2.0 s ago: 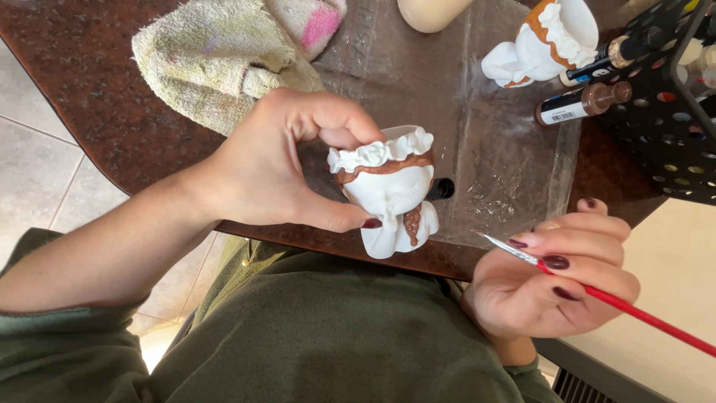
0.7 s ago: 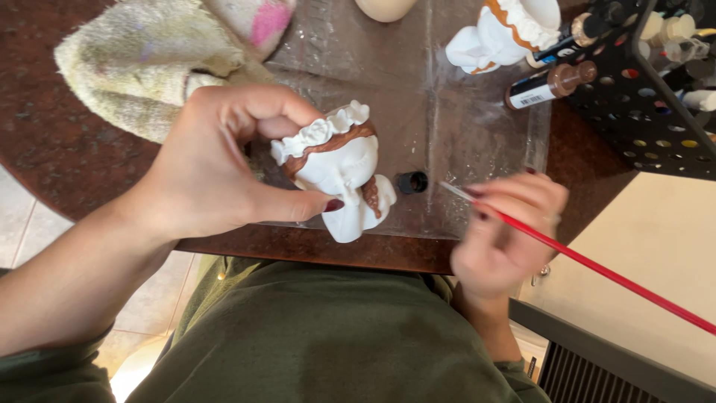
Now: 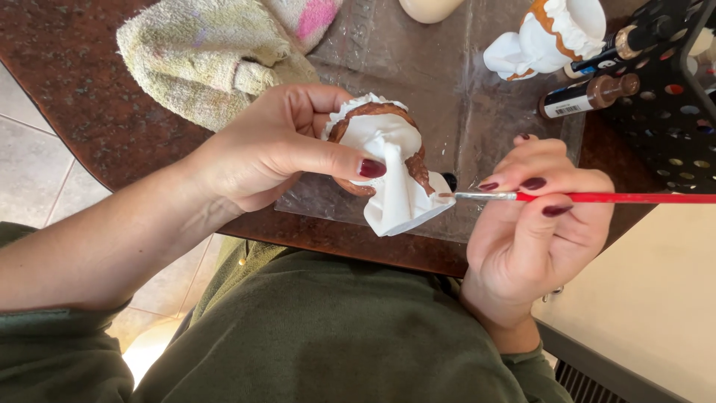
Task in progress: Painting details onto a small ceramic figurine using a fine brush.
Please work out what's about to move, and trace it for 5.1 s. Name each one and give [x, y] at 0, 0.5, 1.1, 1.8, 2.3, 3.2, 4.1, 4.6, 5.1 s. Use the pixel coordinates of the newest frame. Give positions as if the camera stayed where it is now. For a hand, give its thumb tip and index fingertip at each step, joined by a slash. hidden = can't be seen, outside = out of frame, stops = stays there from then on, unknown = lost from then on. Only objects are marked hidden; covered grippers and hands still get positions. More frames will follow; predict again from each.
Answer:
white figurine with dark brown braid: [388, 166] [386, 167] [387, 167] [387, 168] [386, 168] [376, 163] [375, 163] [383, 170] [408, 177]
fine red paintbrush: [582, 197] [578, 198] [579, 203] [577, 207] [577, 213] [559, 286] [561, 290] [593, 250] [618, 327]
left hand: [362, 170]/[382, 134] [360, 172]/[379, 137] [363, 172]/[382, 137] [363, 173]/[379, 139] [364, 173]/[380, 137] [365, 169]/[373, 138] [365, 169]/[371, 139] [364, 190]/[373, 149] [379, 220]/[373, 173]
right hand: [548, 201]/[535, 194] [543, 203]/[528, 191] [546, 203]/[530, 195] [538, 206]/[528, 199] [540, 208]/[536, 194] [491, 242]/[505, 228] [500, 243]/[517, 233] [572, 243]/[570, 227] [597, 312]/[580, 293]

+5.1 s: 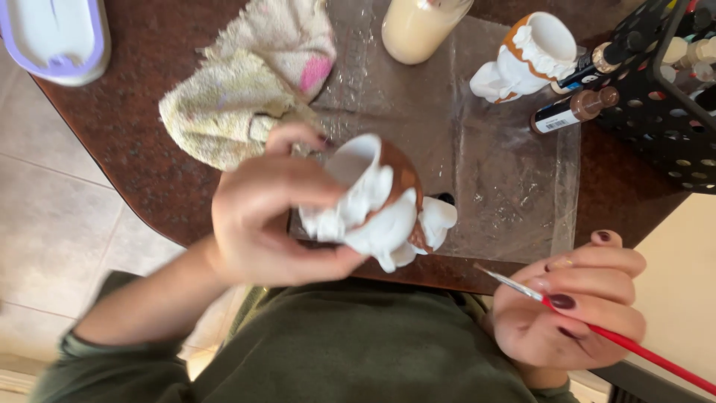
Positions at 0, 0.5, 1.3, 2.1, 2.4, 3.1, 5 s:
white figurine with dark brown braid: [378, 207] [357, 266] [344, 259] [343, 261] [332, 263] [290, 275] hidden
fine red paintbrush: [599, 330] [579, 343] [535, 329] [538, 333] [547, 329] [531, 325] [559, 337]
left hand: [360, 248]/[343, 208] [369, 294]/[325, 295] [336, 297]/[296, 290] [333, 310]/[314, 287] [347, 306]/[339, 296] [316, 299]/[308, 295] unknown
right hand: [573, 316]/[561, 298] [576, 341]/[569, 330] [514, 308]/[522, 314] [517, 314]/[529, 321] [530, 308]/[539, 319] [509, 298]/[517, 305] [551, 325]/[551, 331]

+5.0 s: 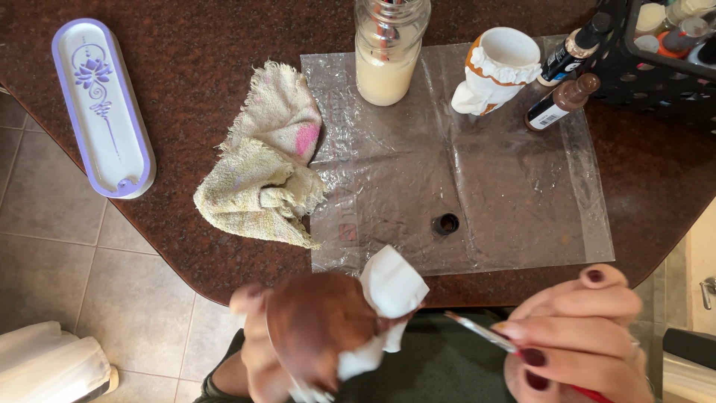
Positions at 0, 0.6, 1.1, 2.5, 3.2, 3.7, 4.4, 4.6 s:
fine red paintbrush: [543, 364] [605, 224] [566, 215] [548, 219] stops
right hand: [530, 352]/[536, 357] [565, 251]/[553, 250] [513, 240]/[499, 240] [494, 241]/[484, 237] stops

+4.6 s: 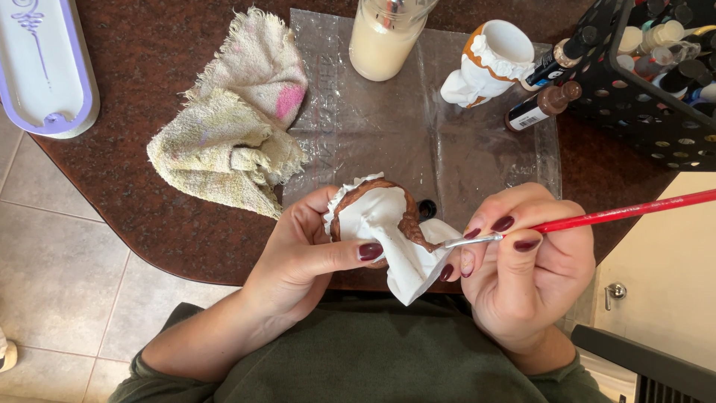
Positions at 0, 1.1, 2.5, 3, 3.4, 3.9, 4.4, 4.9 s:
white figurine with dark brown braid: [387, 236] [388, 237] [389, 237] [389, 236] [390, 236] [374, 225] [358, 239] [355, 242]
fine red paintbrush: [580, 221] [578, 229] [577, 219] [580, 217] [581, 216] [605, 259] [577, 327] [503, 337]
left hand: [366, 250]/[367, 210] [367, 252]/[369, 211] [369, 251]/[368, 213] [369, 251]/[370, 210] [370, 250]/[370, 211] [367, 260]/[346, 216] [354, 286]/[320, 249] [352, 289]/[327, 241]
right hand: [527, 234]/[506, 232] [530, 243]/[512, 236] [515, 231]/[504, 232] [520, 226]/[508, 229] [526, 224]/[514, 227] [592, 261]/[574, 246] [534, 320]/[534, 303] [480, 319]/[480, 310]

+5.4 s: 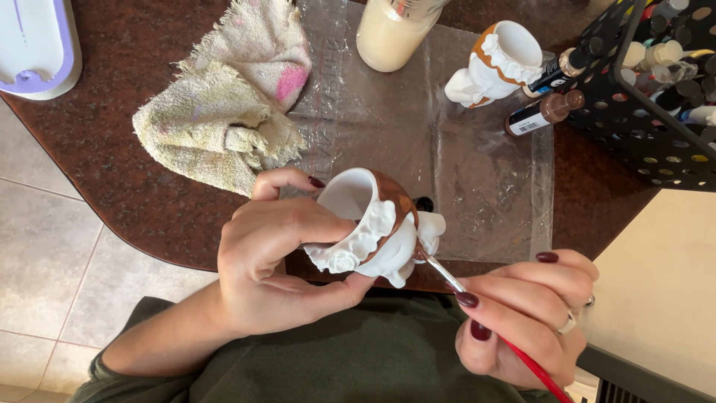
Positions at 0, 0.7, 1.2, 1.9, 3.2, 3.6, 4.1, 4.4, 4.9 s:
fine red paintbrush: [506, 339] [522, 342] [523, 342] [515, 344] [509, 342] [513, 346] [519, 346] [556, 351] [604, 334]
left hand: [369, 268]/[348, 235] [375, 271]/[352, 240] [373, 276]/[353, 241] [376, 274]/[355, 241] [372, 277]/[351, 243] [372, 278]/[351, 243] [375, 281]/[360, 236] [375, 274]/[362, 222] [367, 255]/[358, 212]
right hand: [476, 311]/[474, 299] [492, 313]/[486, 300] [492, 314]/[488, 301] [480, 313]/[476, 303] [488, 318]/[483, 310] [490, 320]/[485, 313] [496, 327]/[494, 315] [535, 322]/[539, 319] [573, 312]/[577, 295]

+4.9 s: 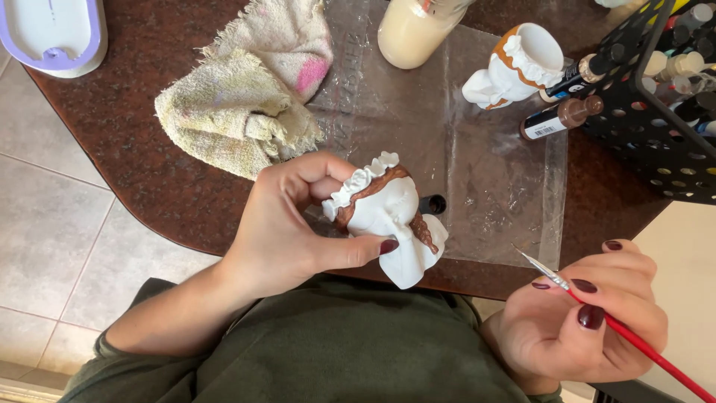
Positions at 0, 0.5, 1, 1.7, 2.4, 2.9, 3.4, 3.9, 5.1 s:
white figurine with dark brown braid: [387, 218] [389, 224] [389, 223] [360, 292] [364, 316] [365, 316] [366, 316] [368, 315] [369, 306]
fine red paintbrush: [615, 325] [614, 319] [613, 308] [565, 329] [505, 388] [490, 378] [490, 380] [480, 386] [488, 386]
left hand: [381, 243]/[373, 201] [377, 241]/[375, 198] [374, 233]/[376, 200] [297, 293]/[342, 233] [302, 316]/[336, 265] [303, 316]/[339, 266] [305, 316]/[347, 264] [306, 317]/[347, 264] [310, 313]/[351, 255]
right hand: [584, 303]/[588, 287] [583, 295]/[587, 279] [581, 286]/[579, 271] [570, 334]/[564, 317] [472, 381]/[490, 379] [456, 364]/[475, 364] [460, 366]/[472, 365] [458, 375]/[467, 372] [472, 376]/[484, 379]

